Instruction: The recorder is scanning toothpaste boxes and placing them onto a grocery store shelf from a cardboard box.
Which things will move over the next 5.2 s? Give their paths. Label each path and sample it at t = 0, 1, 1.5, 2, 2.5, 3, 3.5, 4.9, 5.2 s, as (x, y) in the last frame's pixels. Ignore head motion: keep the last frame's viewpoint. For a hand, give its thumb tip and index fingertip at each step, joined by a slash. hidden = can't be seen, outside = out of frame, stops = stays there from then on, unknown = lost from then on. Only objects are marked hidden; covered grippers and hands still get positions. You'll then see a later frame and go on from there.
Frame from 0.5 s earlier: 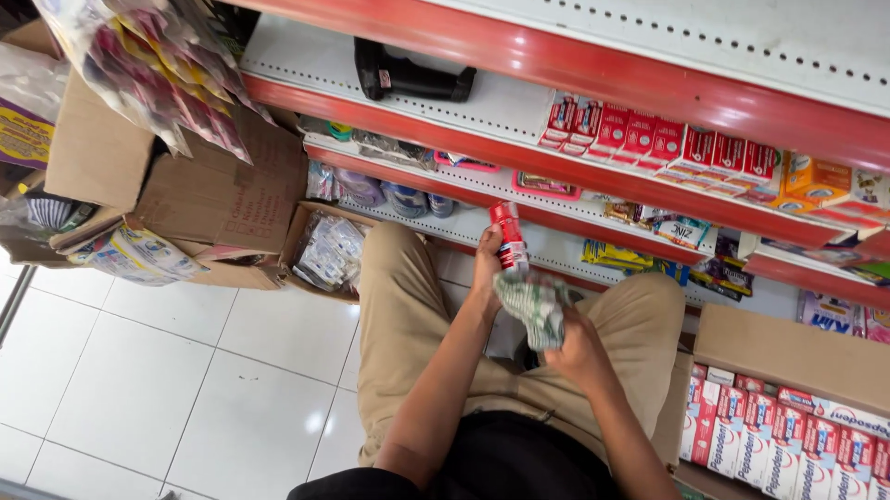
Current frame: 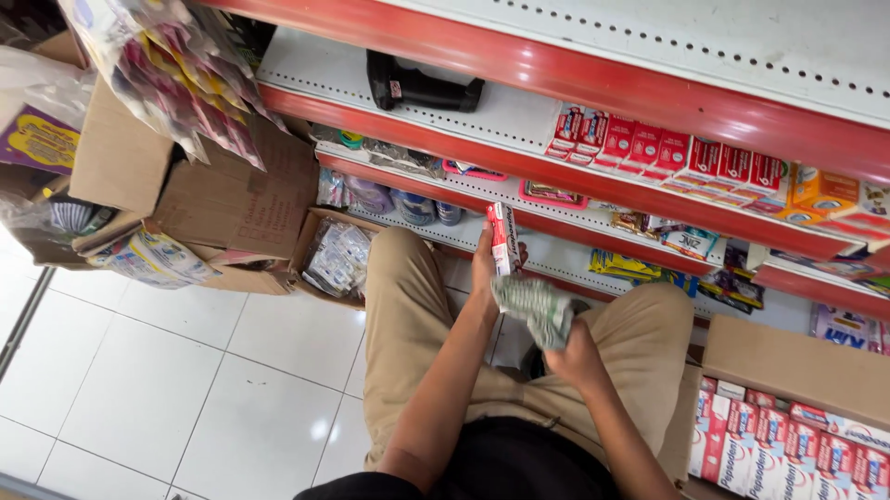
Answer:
red and white Pepsodent toothpaste box: (505, 243) (546, 280) (530, 232) (521, 258) (537, 297) (544, 295) (519, 254) (485, 256) (491, 259)
green checked cloth: (535, 307) (583, 236) (534, 273) (535, 326) (551, 254) (559, 248) (591, 291) (576, 296) (539, 287)
left hand: (485, 222)/(517, 232) (548, 249)/(559, 253) (516, 233)/(527, 235) (504, 237)/(517, 241) (535, 250)/(558, 256) (537, 255)/(560, 251) (532, 241)/(524, 222) (465, 234)/(479, 234) (467, 241)/(481, 246)
right hand: (538, 327)/(530, 314) (563, 256)/(560, 250) (539, 295)/(534, 263) (543, 344)/(533, 316) (552, 275)/(550, 256) (558, 267)/(560, 243) (589, 303)/(592, 290) (561, 303)/(570, 290) (530, 291)/(535, 277)

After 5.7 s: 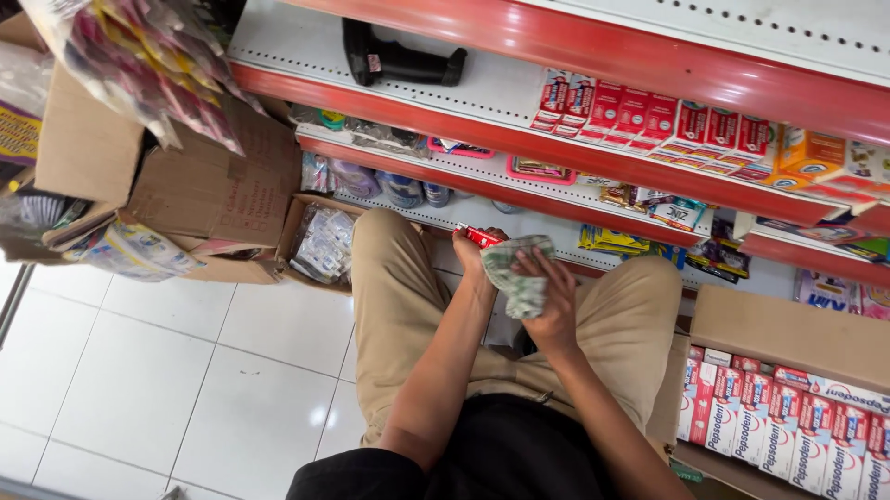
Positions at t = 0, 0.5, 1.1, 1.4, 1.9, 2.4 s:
red and white Pepsodent toothpaste box: (485, 240) (524, 234) (396, 217) (384, 217) (424, 212) (435, 222)
green checked cloth: (517, 272) (658, 305) (631, 319) stops
black handheld barcode scanner: (394, 60) (394, 60) (394, 60) (381, 52) (521, 295) (534, 315)
left hand: (465, 226)/(478, 229) (501, 225)/(518, 212) (376, 220)/(374, 185) (364, 221)/(353, 191) (414, 210)/(415, 183) (451, 211)/(450, 210)
right hand: (512, 288)/(513, 269) (606, 345)/(658, 296) (422, 132)/(416, 86) (418, 81)/(401, 30) (527, 333)/(518, 319) (526, 350)/(522, 327)

